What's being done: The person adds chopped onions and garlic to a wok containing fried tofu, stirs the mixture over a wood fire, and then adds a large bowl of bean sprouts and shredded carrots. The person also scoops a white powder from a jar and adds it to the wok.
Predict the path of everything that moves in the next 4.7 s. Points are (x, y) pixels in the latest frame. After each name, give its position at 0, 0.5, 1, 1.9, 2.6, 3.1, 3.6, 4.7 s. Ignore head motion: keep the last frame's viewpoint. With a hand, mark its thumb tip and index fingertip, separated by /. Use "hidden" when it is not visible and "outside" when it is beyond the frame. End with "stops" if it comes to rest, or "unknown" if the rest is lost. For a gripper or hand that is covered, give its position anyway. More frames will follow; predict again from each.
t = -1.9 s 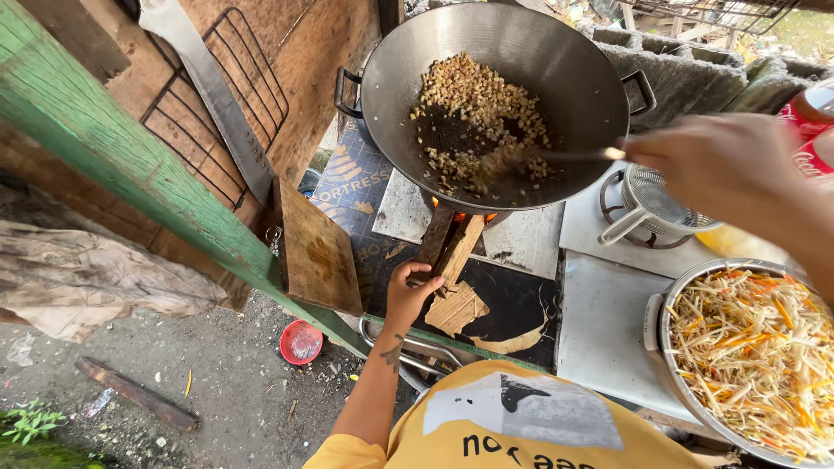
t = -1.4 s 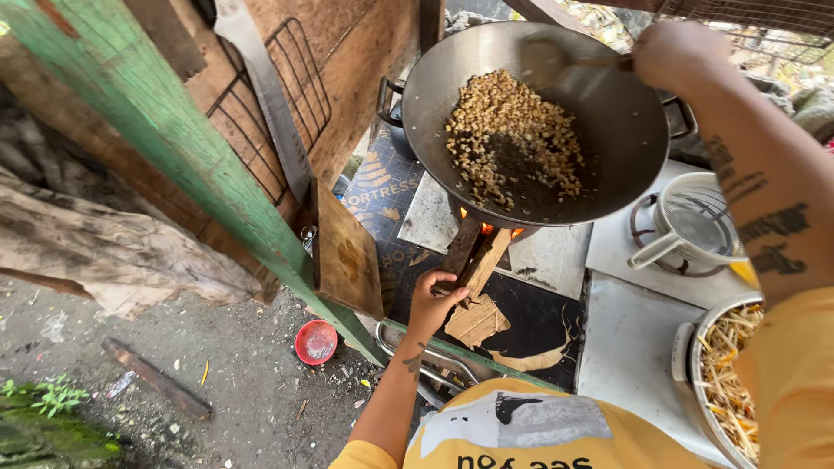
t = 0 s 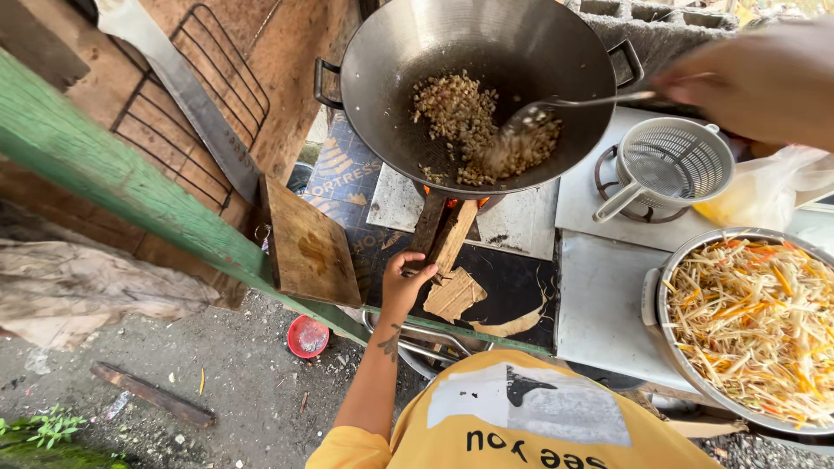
metal spatula with brown handle: (593, 102) (521, 72) (631, 77) (502, 113) (488, 35) (631, 105) (516, 55) (494, 89)
left hand: (435, 268)/(422, 261) (434, 267)/(423, 261) (434, 267)/(422, 261) (436, 267)/(424, 260) (435, 270)/(424, 263) (436, 268)/(423, 261) (435, 267)/(423, 260) (428, 264)/(433, 275)
right hand: (678, 101)/(667, 93) (559, 71)/(552, 65) (698, 72)/(676, 70) (557, 108)/(541, 100) (538, 45)/(532, 34) (687, 99)/(672, 92) (543, 51)/(534, 49) (554, 83)/(547, 78)

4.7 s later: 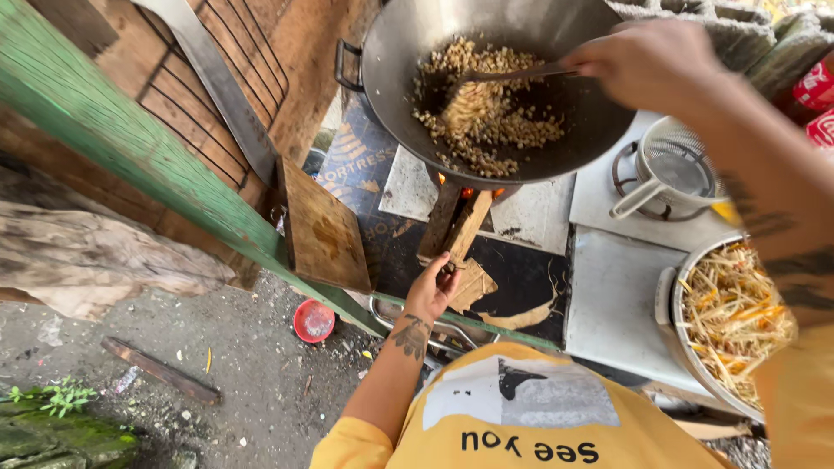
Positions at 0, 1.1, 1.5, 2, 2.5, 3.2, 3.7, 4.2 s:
metal spatula with brown handle: (521, 74) (634, 104) (669, 51) (730, 49) (800, 101) (822, 183) (745, 175) (745, 175)
large steel colander: (743, 323) (743, 323) (743, 323) (743, 323) outside outside outside outside
bean sprouts and shredded carrots: (739, 319) (739, 319) (739, 319) (739, 319) (739, 319) outside outside outside
left hand: (444, 253)/(448, 263) (418, 326)/(416, 319) (466, 320)/(463, 310) (567, 319)/(565, 313) (682, 289)/(665, 265) (661, 267)/(663, 269) (654, 291)/(657, 292) (665, 304)/(663, 301)
right hand: (587, 69)/(579, 64) (702, 94)/(693, 88) (758, 103)/(757, 71) (783, 124)/(786, 83) outside/(833, 180) outside outside outside

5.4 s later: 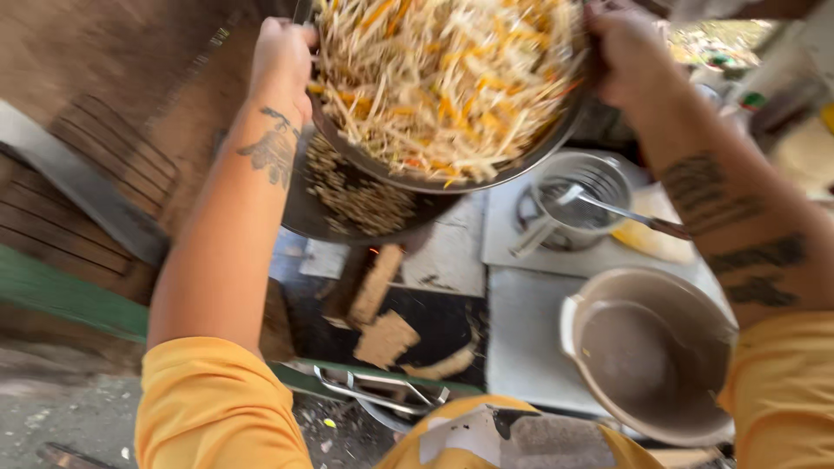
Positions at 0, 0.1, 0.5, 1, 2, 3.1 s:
large steel colander: (446, 72) (395, 66) (356, 64) (357, 53) (363, 42) outside
bean sprouts and shredded carrots: (446, 76) (396, 65) (351, 62) (362, 89) (370, 116) (352, 136)
left hand: (304, 37)/(301, 31) (279, 40)/(266, 24) outside/(257, 5) outside outside/(281, 5) (338, 8)/(314, 24)
right hand: (587, 10)/(574, 3) (527, 14)/(520, 18) (457, 48)/(444, 73) (440, 38)/(417, 63) (421, 120)/(437, 89) outside

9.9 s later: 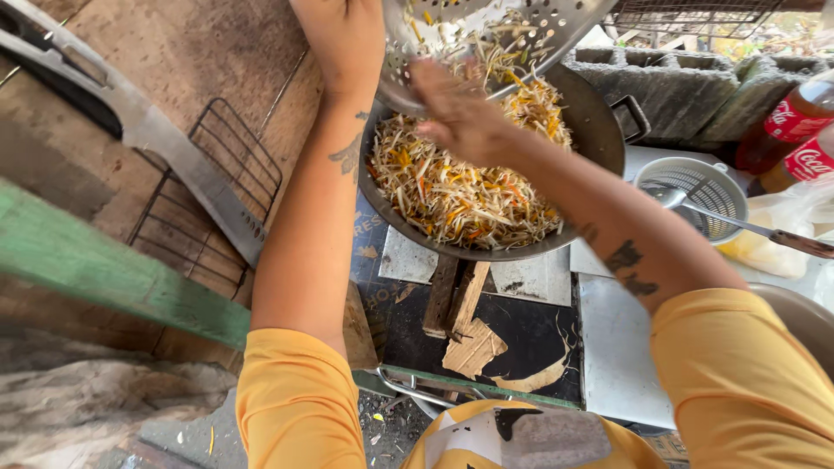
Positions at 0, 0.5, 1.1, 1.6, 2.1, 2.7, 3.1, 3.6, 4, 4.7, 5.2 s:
large steel colander: hidden hidden (460, 34) (461, 34) (452, 25) (466, 20) (454, 23) (451, 25) (444, 21) (462, 15) (433, 18)
right hand: (412, 117)/(406, 62) (442, 88)/(435, 28) (454, 64)/(447, 7) (455, 18)/outside (476, 34)/outside (406, 75)/outside (467, 48)/outside (443, 58)/(446, 11) (497, 29)/(497, 4) (439, 141)/(424, 85) (468, 115)/(489, 56)

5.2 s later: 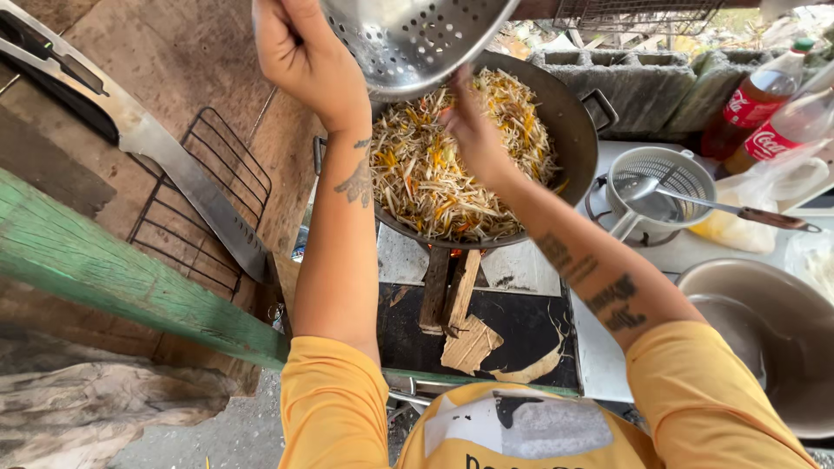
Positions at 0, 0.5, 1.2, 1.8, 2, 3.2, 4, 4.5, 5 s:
large steel colander: (410, 23) (426, 47) (540, 84) (465, 70) (452, 68) (733, 255) (679, 325) (673, 310) (673, 310)
brown plastic basin with white handles: (762, 341) (762, 341) (762, 341) (762, 341) (752, 324) (746, 378) hidden hidden hidden
left hand: outside/(312, 27) (306, 5)/(318, 27) (353, 70)/(372, 80) unknown
right hand: (450, 117)/(464, 62) (502, 147)/(502, 141) (619, 218)/(616, 191) (589, 283)/(622, 236) (669, 383)/(698, 342) outside/(730, 456) (683, 302)/(719, 286) (551, 213)/(535, 188) outside

